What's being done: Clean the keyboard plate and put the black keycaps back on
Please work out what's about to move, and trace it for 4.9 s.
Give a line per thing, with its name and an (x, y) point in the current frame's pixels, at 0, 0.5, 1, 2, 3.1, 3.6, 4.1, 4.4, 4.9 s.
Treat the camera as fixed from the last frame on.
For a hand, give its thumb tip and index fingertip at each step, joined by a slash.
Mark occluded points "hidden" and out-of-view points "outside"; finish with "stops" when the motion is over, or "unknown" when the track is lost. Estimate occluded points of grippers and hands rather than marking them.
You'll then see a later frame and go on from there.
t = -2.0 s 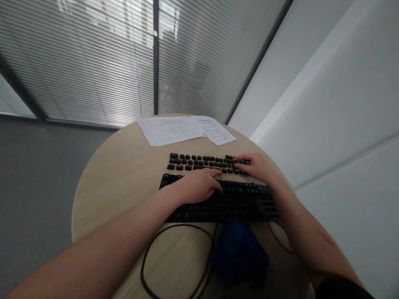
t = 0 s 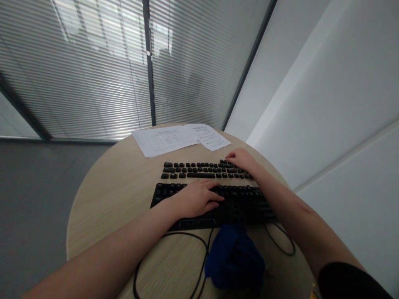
black keycap: (226, 161) (221, 160) (232, 184) (229, 198) (231, 196) hidden hidden hidden hidden
left hand: (217, 205)/(224, 200) (219, 208)/(225, 202) (218, 209)/(223, 202) (213, 202)/(218, 197) (218, 211)/(227, 198) (222, 209)/(228, 199) (222, 208)/(227, 200) (222, 212)/(228, 199) (224, 215)/(229, 199)
right hand: (227, 160)/(226, 161) (222, 161)/(221, 160) (234, 186)/(231, 183) (228, 203)/(226, 199) (232, 199)/(229, 197) (244, 173)/(241, 174) (246, 171)/(243, 171) (238, 164)/(236, 164) (227, 162)/(224, 162)

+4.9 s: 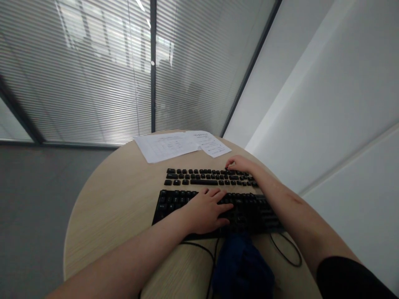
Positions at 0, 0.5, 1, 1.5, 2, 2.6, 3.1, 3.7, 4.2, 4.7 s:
black keycap: (226, 169) (235, 172) (237, 203) (235, 204) (237, 206) (239, 205) (238, 205) (237, 207) hidden hidden
left hand: (230, 223)/(234, 206) (228, 218)/(231, 206) (214, 195)/(215, 185) (212, 193)/(214, 183) (212, 193)/(213, 183) (211, 193)/(212, 185) (211, 195)/(211, 191) (212, 195)/(213, 192) (212, 197)/(214, 193) (211, 196)/(212, 190)
right hand: (229, 169)/(227, 169) (235, 176)/(234, 174) (238, 206)/(236, 204) (237, 209)/(236, 208) (238, 210)/(238, 211) (240, 207)/(239, 208) (238, 208)/(238, 210) (238, 209)/(238, 212) (238, 209)/(238, 211) (246, 202)/(242, 202)

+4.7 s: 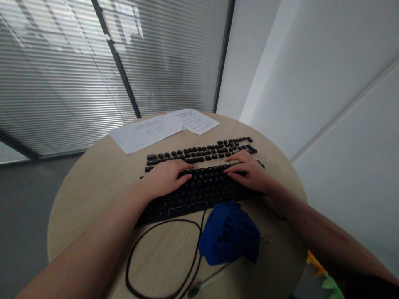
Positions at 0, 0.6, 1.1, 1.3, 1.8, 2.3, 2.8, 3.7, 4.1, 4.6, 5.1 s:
black keycap: hidden (225, 143) (219, 143) (216, 135) (230, 175) (227, 176) (228, 177) (228, 177) (228, 176) stops
right hand: (229, 173)/(226, 174) (228, 147)/(225, 148) (221, 142)/(218, 143) (219, 138)/(217, 138) (232, 178)/(231, 175) (230, 180)/(226, 179) (230, 179)/(227, 180) (230, 180)/(229, 181) (231, 179)/(229, 179) (226, 178)/(225, 177) (227, 179)/(224, 178)

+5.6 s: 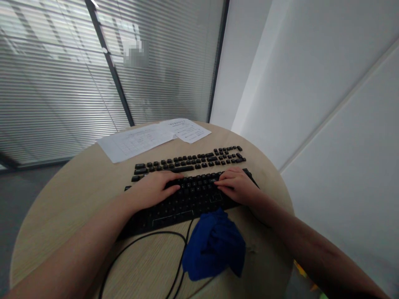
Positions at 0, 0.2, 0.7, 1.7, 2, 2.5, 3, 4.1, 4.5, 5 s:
black keycap: hidden hidden hidden (218, 150) (218, 150) (213, 149) (213, 144) (223, 181) stops
right hand: (218, 187)/(215, 187) (219, 187)/(217, 188) (227, 181)/(218, 183) (227, 162)/(222, 164) (221, 148)/(219, 147) (216, 148)/(215, 149) (215, 146)/(214, 145) (229, 186)/(226, 188) stops

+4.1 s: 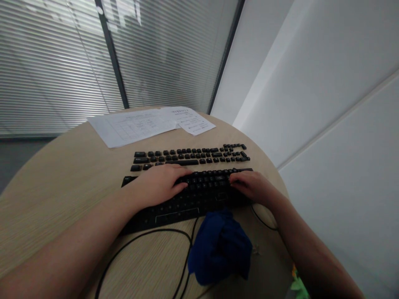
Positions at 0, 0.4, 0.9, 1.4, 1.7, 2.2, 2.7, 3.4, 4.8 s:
black keycap: hidden hidden hidden hidden hidden hidden hidden (223, 143) (239, 172)
right hand: (234, 184)/(230, 186) (235, 183)/(231, 185) (233, 184)/(229, 184) (234, 184)/(228, 183) (233, 184)/(229, 185) (234, 186)/(227, 184) (236, 153)/(233, 152) (225, 144)/(223, 143) (239, 174)/(238, 171)

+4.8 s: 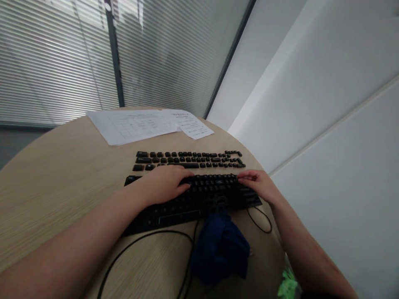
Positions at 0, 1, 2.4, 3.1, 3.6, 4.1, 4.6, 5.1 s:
black keycap: (238, 178) (234, 186) (233, 185) (234, 183) (237, 182) (233, 184) (233, 185) hidden
right hand: (238, 179)/(236, 177) (235, 187)/(233, 188) (235, 188)/(233, 186) (236, 187)/(233, 179) (239, 185)/(237, 176) (237, 187)/(230, 187) stops

